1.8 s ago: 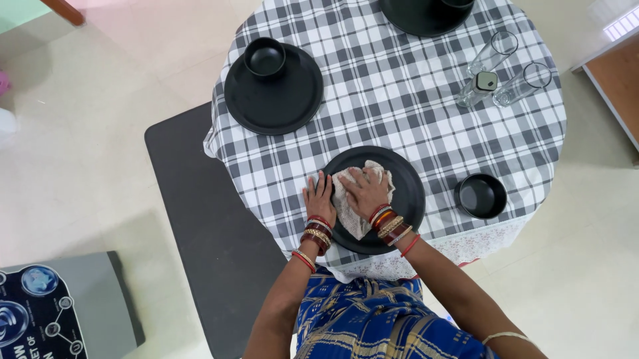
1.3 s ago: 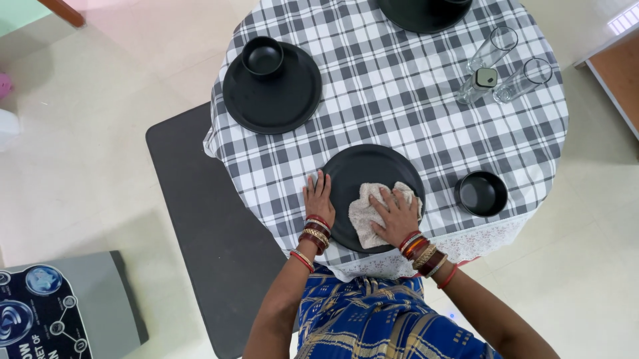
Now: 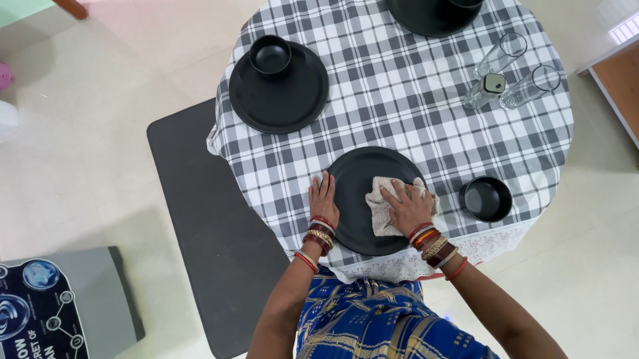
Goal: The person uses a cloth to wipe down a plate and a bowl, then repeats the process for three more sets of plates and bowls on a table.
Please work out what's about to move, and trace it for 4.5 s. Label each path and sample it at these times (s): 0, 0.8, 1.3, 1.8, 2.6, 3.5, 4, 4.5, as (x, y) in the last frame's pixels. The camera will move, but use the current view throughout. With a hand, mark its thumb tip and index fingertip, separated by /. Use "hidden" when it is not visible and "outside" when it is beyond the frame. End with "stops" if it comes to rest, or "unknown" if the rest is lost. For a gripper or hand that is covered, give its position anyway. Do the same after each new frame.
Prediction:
beige wiping cloth: (397, 205) (360, 212) (390, 194) (361, 189) (392, 187) (378, 218) (435, 192) (463, 203)
left hand: (328, 202)/(332, 175) (341, 196)/(329, 174) (343, 195)/(328, 175) (342, 196)/(327, 174) (346, 196)/(327, 175) (346, 194)/(328, 174) (362, 257)/(364, 215) (370, 251)/(383, 225)
right hand: (393, 209)/(382, 188) (343, 231)/(344, 205) (379, 200)/(373, 179) (343, 205)/(338, 177) (379, 192)/(374, 172) (368, 229)/(357, 211) (432, 191)/(435, 171) (462, 197)/(474, 170)

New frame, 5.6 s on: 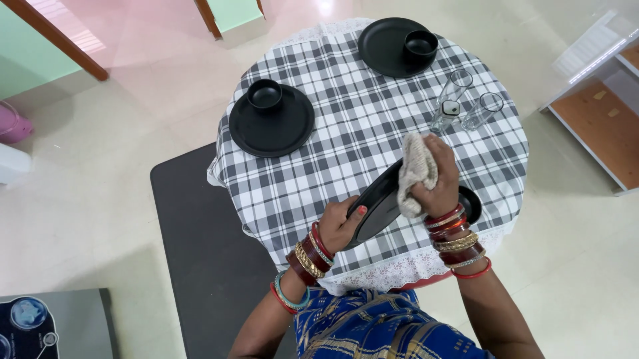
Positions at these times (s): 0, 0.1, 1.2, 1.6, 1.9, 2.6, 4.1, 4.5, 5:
black plate: (384, 199) (386, 195) (382, 202) (382, 188) (390, 203) (387, 193) (350, 181) (374, 201) (369, 188)
beige wiping cloth: (415, 173) (431, 162) (436, 163) (441, 173) (377, 205) (362, 215) (447, 163) (370, 177) (388, 183)
left hand: (366, 206)/(368, 208) (364, 209)/(366, 210) (346, 213)/(359, 210) (338, 210)/(350, 208) (362, 217)/(366, 218) (338, 202)/(349, 193) (299, 194)/(303, 186) (334, 198)/(339, 189) (325, 191)/(334, 183)
right hand: (414, 179)/(422, 143) (431, 165)/(436, 138) (431, 161)/(434, 140) (441, 157)/(434, 149) (372, 212)/(372, 180) (356, 218)/(353, 187) (450, 156)/(448, 146) (371, 165)/(381, 138) (387, 186)/(391, 155)

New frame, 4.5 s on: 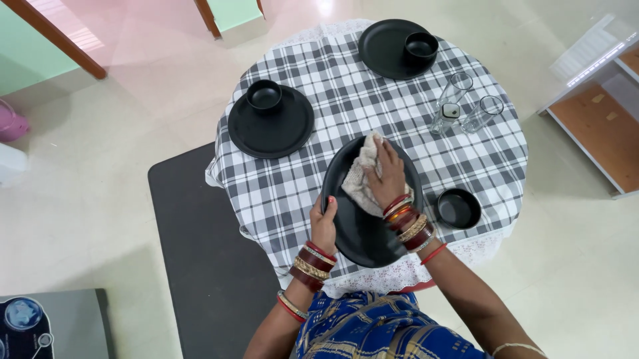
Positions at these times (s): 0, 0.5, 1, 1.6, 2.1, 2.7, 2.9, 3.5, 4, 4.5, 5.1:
black plate: (372, 201) (368, 188) (386, 213) (360, 183) (353, 176) (368, 195) (360, 206) (356, 223) (357, 217) (357, 218) (352, 214)
beige wiping cloth: (368, 177) (387, 184) (375, 182) (410, 168) (420, 188) (428, 184) (424, 182) (406, 219) (403, 216) (401, 218) (459, 220)
left hand: (332, 198)/(337, 189) (323, 192)/(332, 183) (354, 207)/(357, 189) (321, 191)/(323, 174) (306, 189)/(309, 174) (284, 184)/(257, 169) (296, 199)/(285, 189) (308, 208)/(305, 203) (309, 203)/(308, 200) (314, 204)/(310, 198) (424, 225)/(433, 201)
right hand: (370, 165)/(380, 138) (385, 186)/(390, 155) (369, 183)/(354, 169) (412, 159)/(427, 139) (426, 167)/(417, 162) (428, 159)/(405, 163) (416, 178)/(404, 178) (401, 211)/(402, 194) (403, 209)/(402, 191) (404, 209)/(403, 192) (465, 204)/(468, 197)

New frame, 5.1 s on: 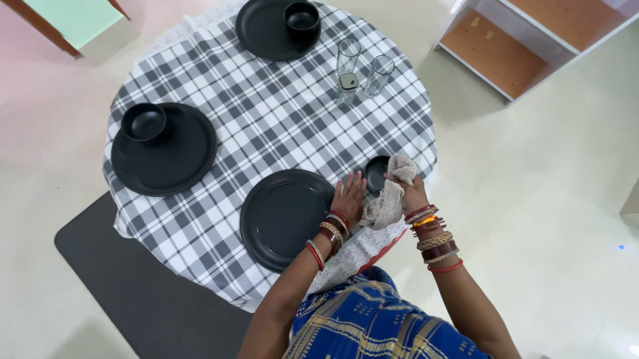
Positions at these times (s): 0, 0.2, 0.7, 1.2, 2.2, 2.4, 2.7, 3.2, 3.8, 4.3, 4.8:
small black bowl: (379, 175) (389, 169) (378, 180) (355, 198) (263, 268) (266, 251) (266, 249) (266, 248) (264, 268) (270, 283) (260, 296)
beige wiping cloth: (390, 193) (407, 189) (409, 168) (335, 208) (326, 216) (329, 224) (308, 223) (325, 229) (351, 203) (304, 223) (298, 262)
left hand: (363, 205)/(364, 179) (376, 191)/(380, 181) (371, 189)/(371, 177) (309, 199)/(317, 217) (248, 215)/(275, 231) (244, 210)/(267, 222) (279, 208)/(286, 224) (241, 206)/(261, 207) (244, 231)/(286, 209) (257, 236)/(297, 215) (265, 232)/(301, 224)
right hand: (391, 176)/(392, 168) (413, 171)/(412, 165) (412, 149)/(412, 142) (326, 191)/(333, 175) (314, 190)/(308, 194) (329, 175)/(308, 190) (295, 208)/(310, 202) (322, 184)/(306, 189) (373, 171)/(349, 166) (303, 207)/(309, 179) (321, 284)/(299, 252)

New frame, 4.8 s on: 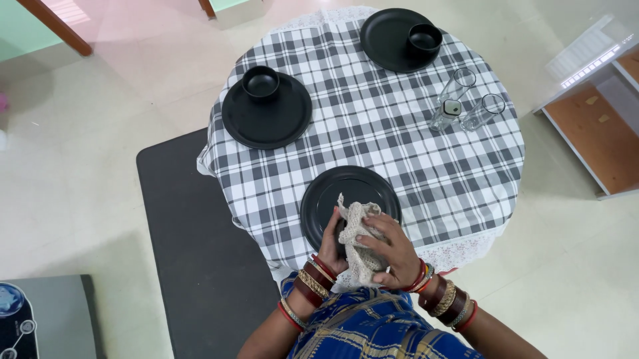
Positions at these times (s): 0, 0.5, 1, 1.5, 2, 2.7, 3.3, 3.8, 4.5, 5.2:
small black bowl: (344, 239) (363, 230) (369, 225) (357, 230) (373, 221) (368, 213) (362, 224) (376, 223) (356, 228) (357, 208)
beige wiping cloth: (361, 239) (383, 231) (383, 233) (365, 247) (406, 205) (396, 210) (370, 242) (400, 201) (369, 241) (393, 207)
left hand: (334, 208)/(365, 214) (361, 211)/(366, 196) (383, 262)/(378, 210) (362, 203)/(373, 199) (379, 246)/(372, 188) (369, 219)/(362, 181) (359, 201)/(374, 205) (380, 251)/(372, 191) (354, 205)/(368, 211) (368, 216)/(343, 183)
right hand: (377, 266)/(364, 231) (379, 240)/(373, 215) (391, 236)/(383, 206) (357, 262)/(361, 232) (400, 215)/(379, 205) (385, 215)/(377, 201) (368, 243)/(366, 233) (390, 210)/(374, 205) (367, 243)/(364, 231) (405, 195)/(390, 190)

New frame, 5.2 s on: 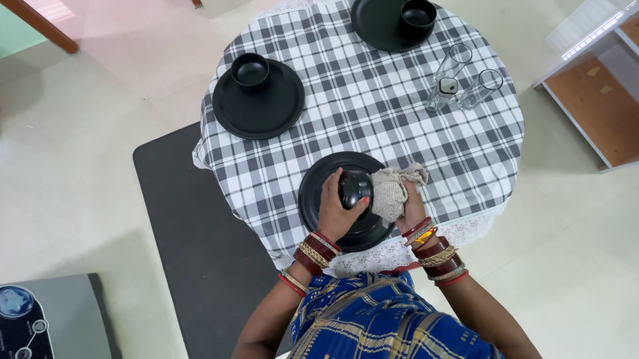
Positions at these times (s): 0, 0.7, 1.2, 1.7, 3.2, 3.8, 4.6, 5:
small black bowl: (355, 193) (356, 202) (340, 196) stops
beige wiping cloth: (392, 190) (392, 199) (384, 208) (387, 216) (559, 272) outside outside outside
left hand: (367, 201)/(341, 169) (369, 216)/(356, 179) (371, 205)/(364, 180) (381, 209)/(376, 177) (544, 291)/(526, 241) (630, 286)/(621, 233) outside outside
right hand: (405, 178)/(389, 173) (398, 191)/(394, 187) (402, 192)/(387, 190) (383, 217)/(395, 191) (539, 289)/(571, 259) (635, 284)/outside outside outside

